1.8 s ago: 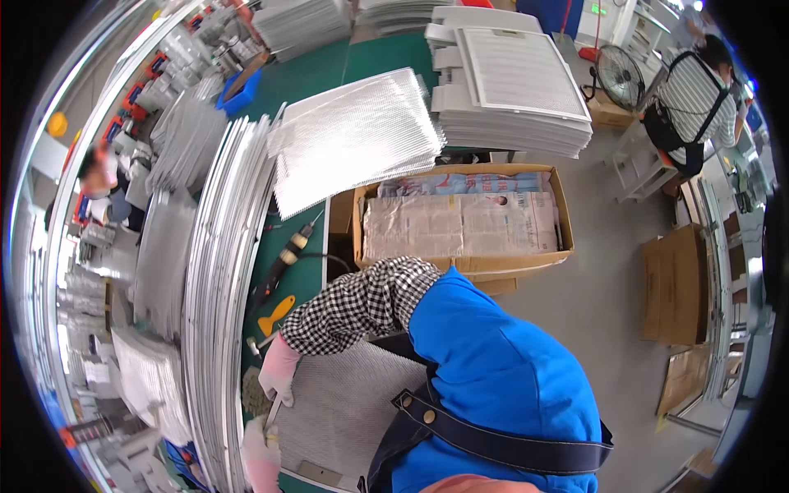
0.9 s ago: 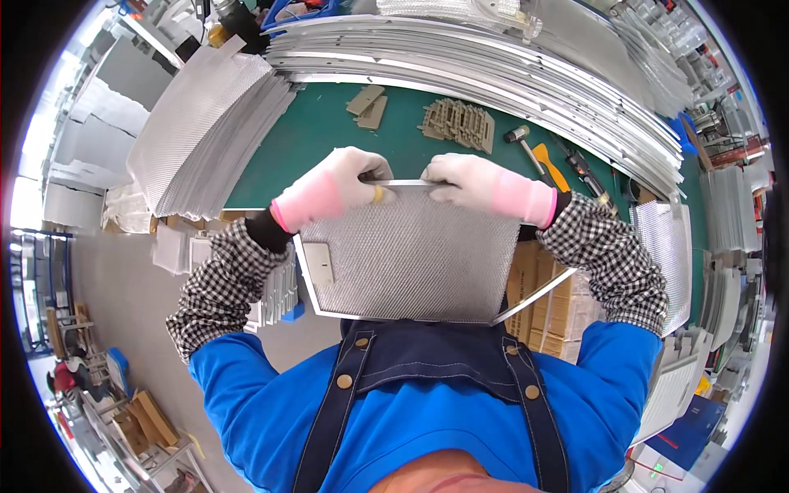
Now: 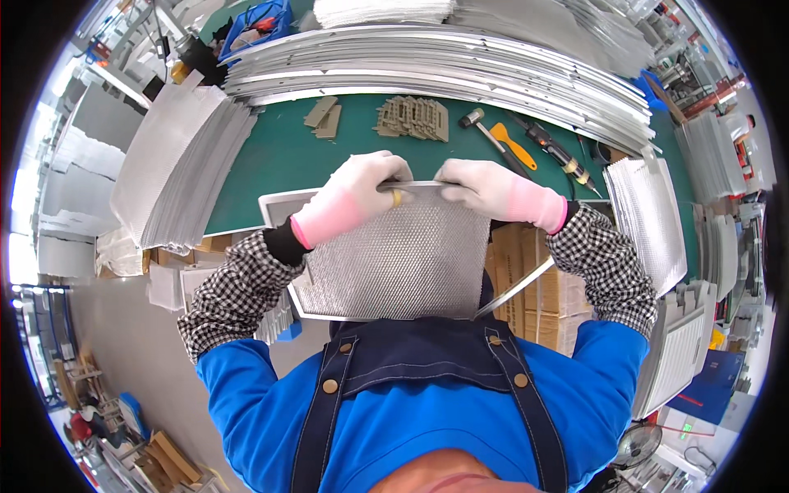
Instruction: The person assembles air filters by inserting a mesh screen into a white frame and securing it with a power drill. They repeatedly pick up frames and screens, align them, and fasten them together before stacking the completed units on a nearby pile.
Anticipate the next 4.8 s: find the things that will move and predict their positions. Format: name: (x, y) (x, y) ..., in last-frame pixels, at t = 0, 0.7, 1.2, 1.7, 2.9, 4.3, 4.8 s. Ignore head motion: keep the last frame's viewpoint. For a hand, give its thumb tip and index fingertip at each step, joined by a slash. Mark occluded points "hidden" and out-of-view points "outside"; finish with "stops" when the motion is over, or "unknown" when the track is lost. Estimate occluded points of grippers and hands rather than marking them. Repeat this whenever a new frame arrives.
aluminium-framed mesh filter: (388, 255) (401, 257) (355, 250) (410, 124) (413, 217) (432, 240) (418, 223)
left hand: (405, 197)/(403, 184) (458, 203)/(468, 180) (350, 191)/(343, 173) (287, 98)/(297, 93) (347, 143)/(335, 137) (392, 215)/(398, 186) (320, 159)/(318, 145)
right hand: (441, 195)/(440, 182) (489, 211)/(486, 214) (472, 296)/(467, 289) (519, 116)/(517, 101) (441, 139)/(434, 119) (463, 202)/(425, 184) (373, 155)/(355, 132)

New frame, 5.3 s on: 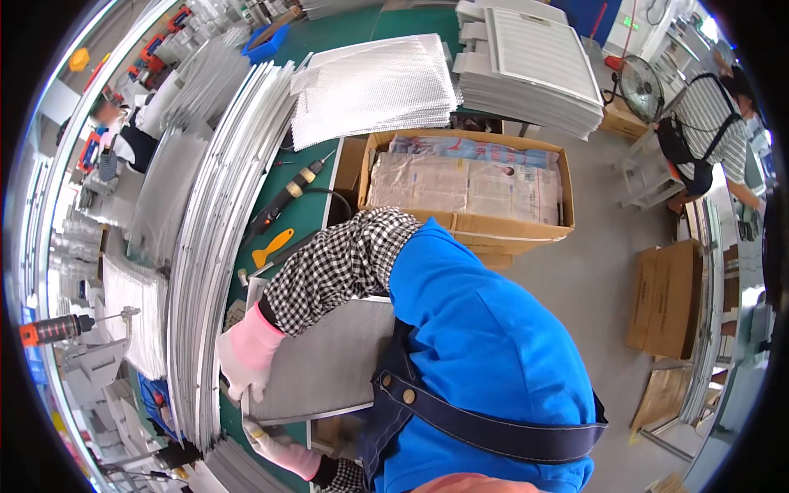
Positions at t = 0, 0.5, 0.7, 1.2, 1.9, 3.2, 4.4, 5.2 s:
aluminium-framed mesh filter: (318, 360) (244, 415) (220, 422) (222, 442) (225, 445) (218, 431) (219, 413) (238, 397)
small black-handled mallet: (244, 279) (265, 264) (273, 258) (185, 318) (208, 296) (252, 263) stops
orange power drill with grey feeder attachment: (59, 329) hidden hidden hidden hidden (103, 371) (126, 381) (75, 338)
left hand: (245, 425)/(250, 408) (169, 418)/(163, 413) (203, 379)/(193, 377) (209, 362)/(186, 372) (204, 364)/(198, 380) (211, 345)/(194, 355) (229, 333)/(223, 334) (212, 417)/(188, 428)
right hand: (259, 402)/(245, 388) (198, 310)/(190, 299) (266, 255)/(268, 243) (189, 327)/(185, 326) (221, 301)/(210, 302) unknown

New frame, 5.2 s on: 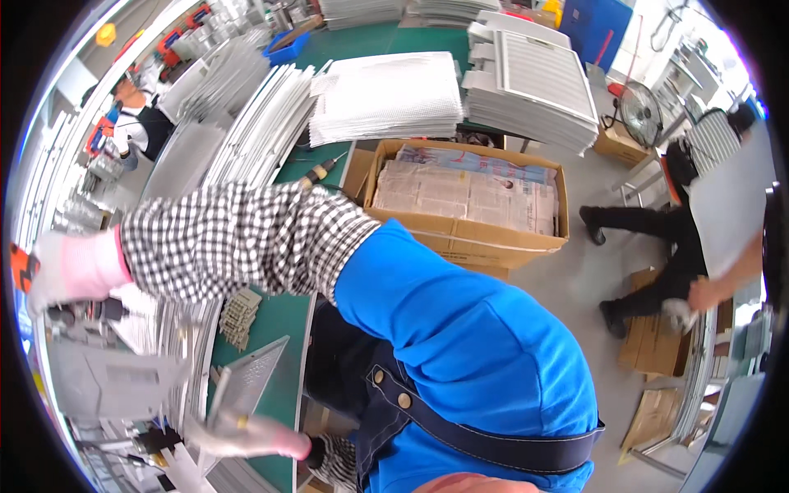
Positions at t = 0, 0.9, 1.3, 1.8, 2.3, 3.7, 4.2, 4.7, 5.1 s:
aluminium-framed mesh filter: (244, 388) (285, 369) (300, 358) (302, 368) (301, 368) (296, 363) (273, 464) outside outside
orange power drill with grey feeder attachment: (71, 308) (112, 311) (94, 355) (111, 398) (109, 390) (78, 335) (79, 268) (89, 211) (89, 206)
left hand: (215, 408)/(187, 419) (221, 413)/(208, 405) (248, 352)/(240, 353) (269, 364)/(236, 358) (267, 353)/(243, 361) (279, 406)/(256, 412) outside outside outside

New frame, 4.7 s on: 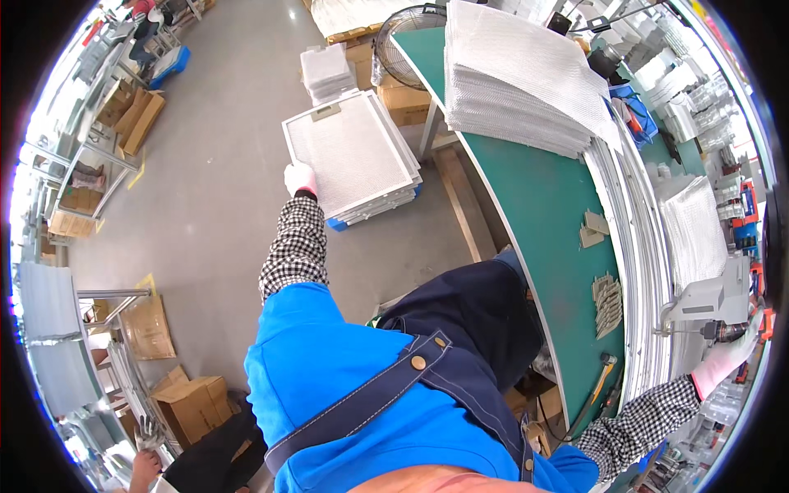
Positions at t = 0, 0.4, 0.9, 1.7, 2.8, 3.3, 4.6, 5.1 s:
orange power drill with grey feeder attachment: (732, 330) (734, 334) (767, 267) hidden hidden hidden hidden hidden
left hand: (295, 159)/(297, 165) (318, 163)/(310, 167) (574, 85)/(598, 75) (614, 144)/(629, 115) (629, 411)/(648, 410) (611, 430)/(625, 440) (584, 417)/(597, 427) (577, 408)/(590, 418)
right hand: (742, 327)/(761, 307) (742, 330)/(760, 315) (721, 237)/(738, 226) outside outside outside outside outside

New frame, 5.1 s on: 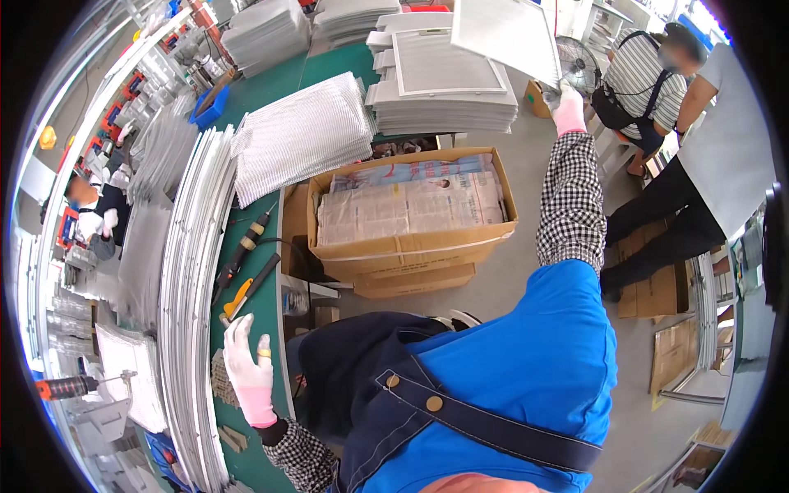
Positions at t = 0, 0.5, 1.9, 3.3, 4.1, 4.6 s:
aluminium-framed mesh filter: (505, 35) (453, 48) (421, 58) (308, 244) (308, 259) (325, 268)
left hand: (263, 338)/(249, 319) (266, 344)/(252, 324) (266, 307)/(256, 285) (249, 285)/(253, 283) (252, 302)/(257, 298) (267, 290)/(273, 290)
right hand: (560, 78)/(553, 75) (509, 59)/(505, 65) (493, 80)/(492, 78) (376, 137)/(364, 135) (350, 156)/(351, 152) (353, 135)/(350, 146)

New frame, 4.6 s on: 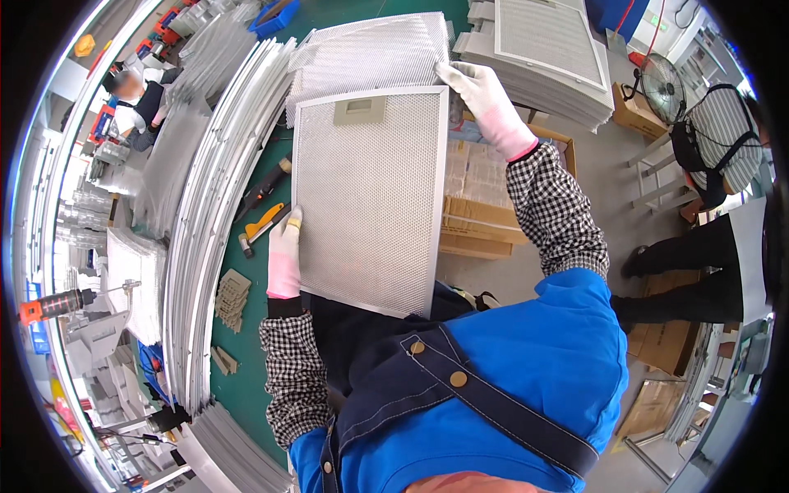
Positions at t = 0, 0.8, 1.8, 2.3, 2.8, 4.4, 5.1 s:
aluminium-framed mesh filter: (367, 200) (340, 174) (271, 256) (276, 264) (362, 112) hidden hidden
silver mesh sheet: (372, 55) (354, 18) (354, 18) (354, 18) (354, 18) (374, 4) (169, 76)
left hand: (298, 207)/(304, 210) (272, 216)/(281, 211) (339, 173)/(358, 165) (352, 176)/(375, 168) (242, 170)/(275, 162) (187, 383)/(199, 362) (155, 475)/(142, 474)
right hand: (438, 65)/(430, 78) (415, 84)/(405, 68) (153, 372)/(110, 336) (138, 414)/(106, 381) outside outside (180, 55)/(181, 58)

